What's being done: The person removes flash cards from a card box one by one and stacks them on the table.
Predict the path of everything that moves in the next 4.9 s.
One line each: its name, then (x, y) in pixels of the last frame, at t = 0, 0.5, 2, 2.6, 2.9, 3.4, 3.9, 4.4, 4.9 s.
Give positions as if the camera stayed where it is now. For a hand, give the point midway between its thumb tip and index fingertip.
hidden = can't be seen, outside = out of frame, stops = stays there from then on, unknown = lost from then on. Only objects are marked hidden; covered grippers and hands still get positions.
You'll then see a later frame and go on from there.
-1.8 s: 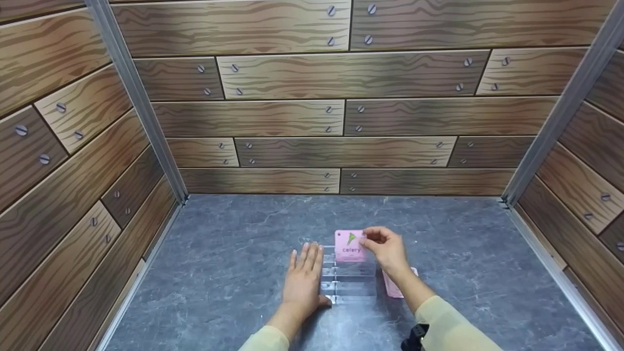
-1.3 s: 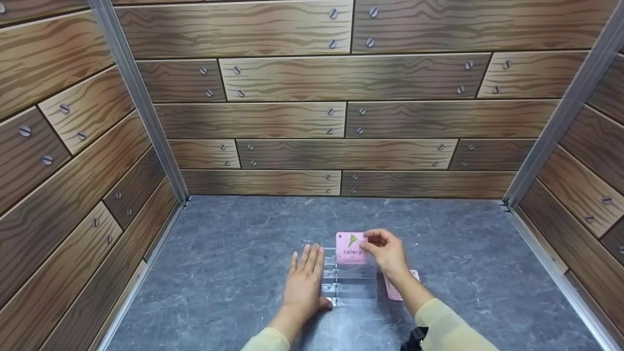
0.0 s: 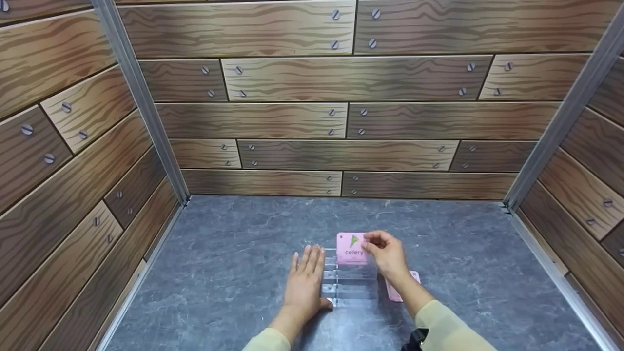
pink celery flash card: (353, 249) (355, 248) (370, 233) (377, 233) (381, 233) (383, 232) (386, 231) (391, 235) (398, 242)
right hand: (371, 244) (371, 243) (388, 229) (396, 229) (400, 228) (403, 229) (406, 229) (412, 234) (419, 240)

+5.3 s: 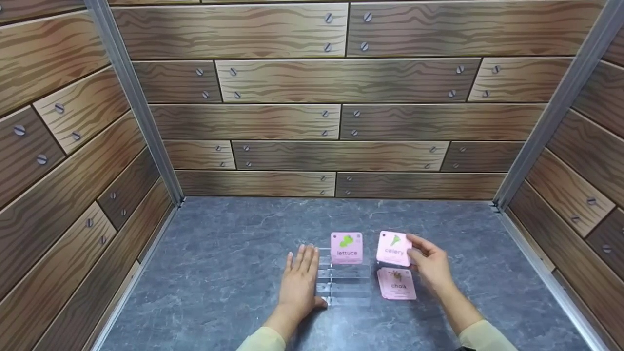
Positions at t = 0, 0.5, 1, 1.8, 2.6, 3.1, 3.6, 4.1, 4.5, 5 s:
pink celery flash card: (394, 248) (396, 256) (396, 264) (400, 272) (399, 276) (400, 278) (400, 279) (402, 278) (403, 279) (395, 284)
right hand: (415, 246) (416, 253) (416, 260) (417, 269) (417, 272) (417, 274) (417, 275) (421, 275) (421, 274) (423, 268)

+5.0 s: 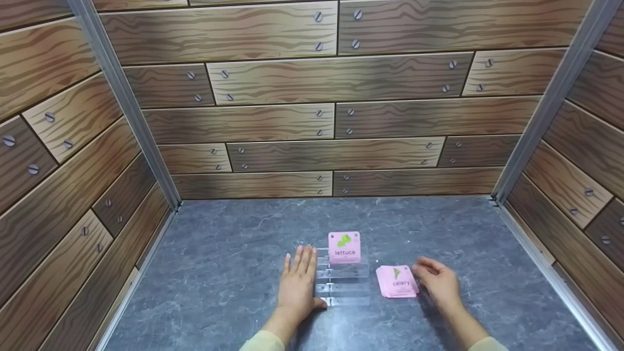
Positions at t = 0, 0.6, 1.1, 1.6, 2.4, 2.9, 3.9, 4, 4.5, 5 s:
right hand: (422, 265) (415, 252) (396, 241) (378, 235) (365, 238) stops

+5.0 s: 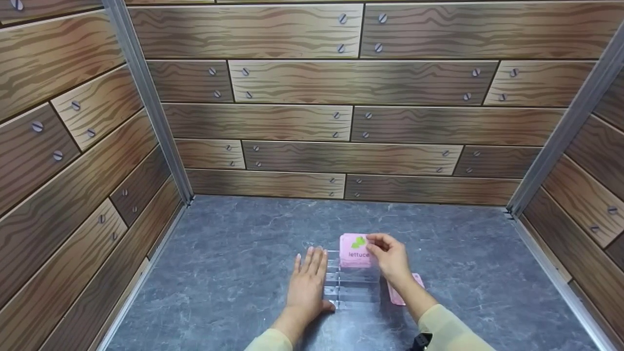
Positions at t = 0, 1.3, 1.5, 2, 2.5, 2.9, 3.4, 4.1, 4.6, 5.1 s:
pink lettuce flash card: (358, 251) (367, 240) (368, 238) (376, 236) (383, 238) (386, 242) (389, 246) (406, 263) (408, 274) (409, 281)
right hand: (375, 244) (386, 235) (388, 234) (396, 236) (404, 240) (408, 243) (411, 248) (427, 264) (428, 274) (427, 280)

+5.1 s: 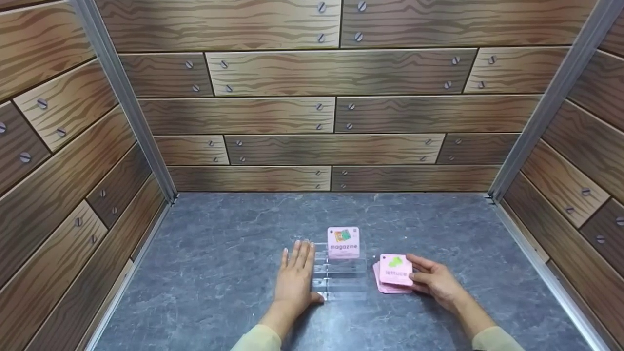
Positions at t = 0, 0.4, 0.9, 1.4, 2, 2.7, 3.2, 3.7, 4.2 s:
right hand: (413, 267) (413, 270) (413, 273) (414, 273) (415, 273) (415, 274) (417, 274) (421, 268) (417, 254)

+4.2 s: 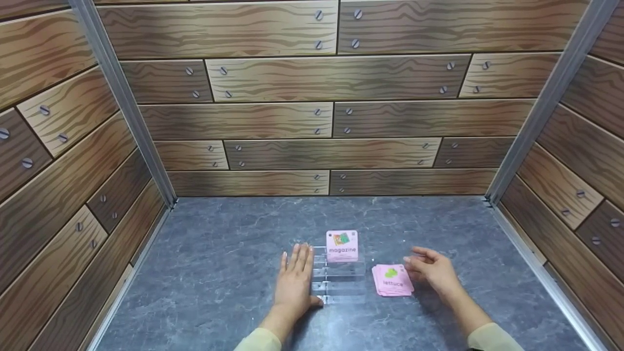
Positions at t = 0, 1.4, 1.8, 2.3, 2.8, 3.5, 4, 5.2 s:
pink magazine flash card: (342, 246) (342, 246) (342, 246) (342, 246) (343, 246) (342, 245) (343, 242) (354, 236)
right hand: (415, 257) (375, 231) (369, 236) (361, 241) (360, 244) (358, 241) (359, 238) (372, 232)

